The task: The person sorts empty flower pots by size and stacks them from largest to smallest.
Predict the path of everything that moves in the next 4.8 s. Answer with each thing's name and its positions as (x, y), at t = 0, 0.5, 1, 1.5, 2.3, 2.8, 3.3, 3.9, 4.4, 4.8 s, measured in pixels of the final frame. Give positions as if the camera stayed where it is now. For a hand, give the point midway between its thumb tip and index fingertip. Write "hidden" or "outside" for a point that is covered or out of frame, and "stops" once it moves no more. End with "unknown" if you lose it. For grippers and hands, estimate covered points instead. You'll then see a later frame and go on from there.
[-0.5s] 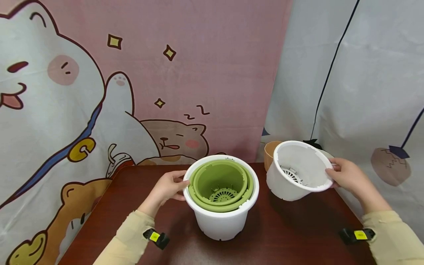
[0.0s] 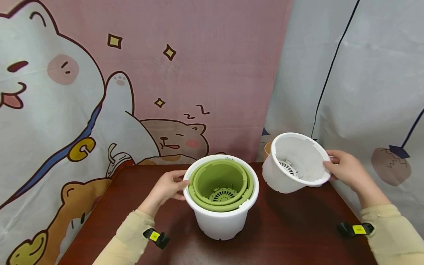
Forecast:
small white plastic flower pot: (295, 163) (291, 150) (282, 142) (270, 139) (245, 143) (234, 152) (229, 158) (224, 163) (220, 167) (218, 171)
right hand: (329, 158) (326, 145) (317, 135) (302, 131) (274, 130) (261, 135) (254, 138) (247, 142) (242, 146) (240, 151)

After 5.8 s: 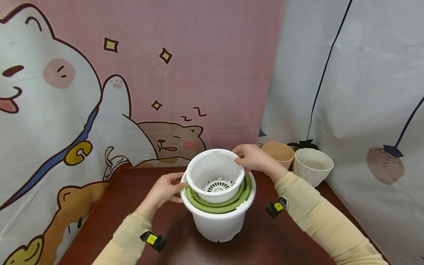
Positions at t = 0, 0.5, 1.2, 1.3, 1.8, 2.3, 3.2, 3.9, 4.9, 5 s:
right hand: (238, 158) (239, 160) (239, 164) (240, 164) (246, 162) (252, 162) (266, 166) (282, 174) (304, 168) (306, 167)

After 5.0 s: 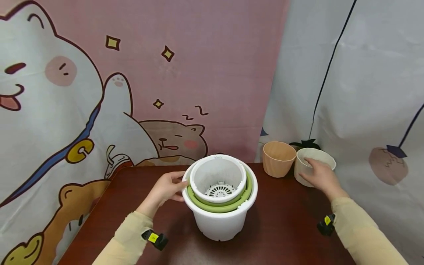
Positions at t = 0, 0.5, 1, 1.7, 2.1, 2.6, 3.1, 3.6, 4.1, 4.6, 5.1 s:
cream ribbed flower pot: (314, 166) (314, 166) (314, 166) (314, 166) (314, 169) (314, 172) (313, 174) (315, 168) (313, 161) (305, 153) (293, 151)
right hand: (307, 167) (310, 165) (311, 166) (311, 170) (314, 171) (317, 174) (320, 177) (324, 173) (324, 166) (317, 161) (306, 158)

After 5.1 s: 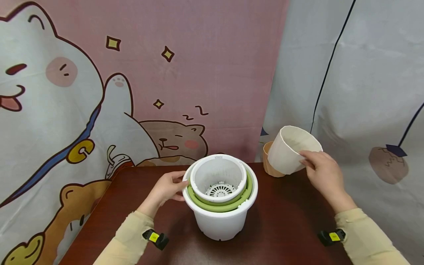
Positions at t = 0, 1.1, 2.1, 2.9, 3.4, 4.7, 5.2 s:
cream ribbed flower pot: (293, 150) (270, 138) (236, 140) (222, 160) (218, 169) (216, 175) (216, 175)
right hand: (306, 158) (288, 149) (258, 151) (243, 170) (239, 177) (234, 184) (235, 184)

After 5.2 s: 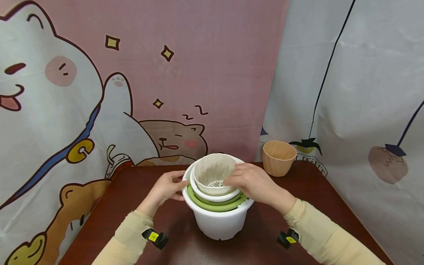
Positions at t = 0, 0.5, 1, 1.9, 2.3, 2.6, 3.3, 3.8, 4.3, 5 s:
right hand: (235, 184) (232, 187) (238, 183) (256, 176) (264, 176) (267, 176) (272, 178) (277, 174) (281, 167) (282, 160)

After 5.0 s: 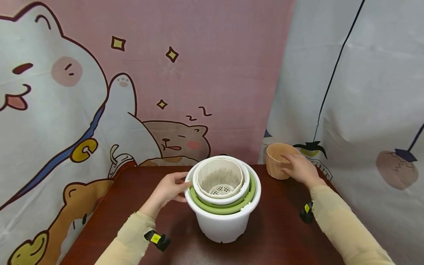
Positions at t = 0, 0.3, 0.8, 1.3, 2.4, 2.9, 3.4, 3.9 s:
tan ribbed flower pot: (282, 161) (282, 161) (283, 161) (283, 161) (286, 163) (287, 169) (286, 167) (282, 158)
right hand: (287, 163) (286, 163) (284, 164) (285, 167) (290, 170) (296, 172) (297, 170) (295, 162)

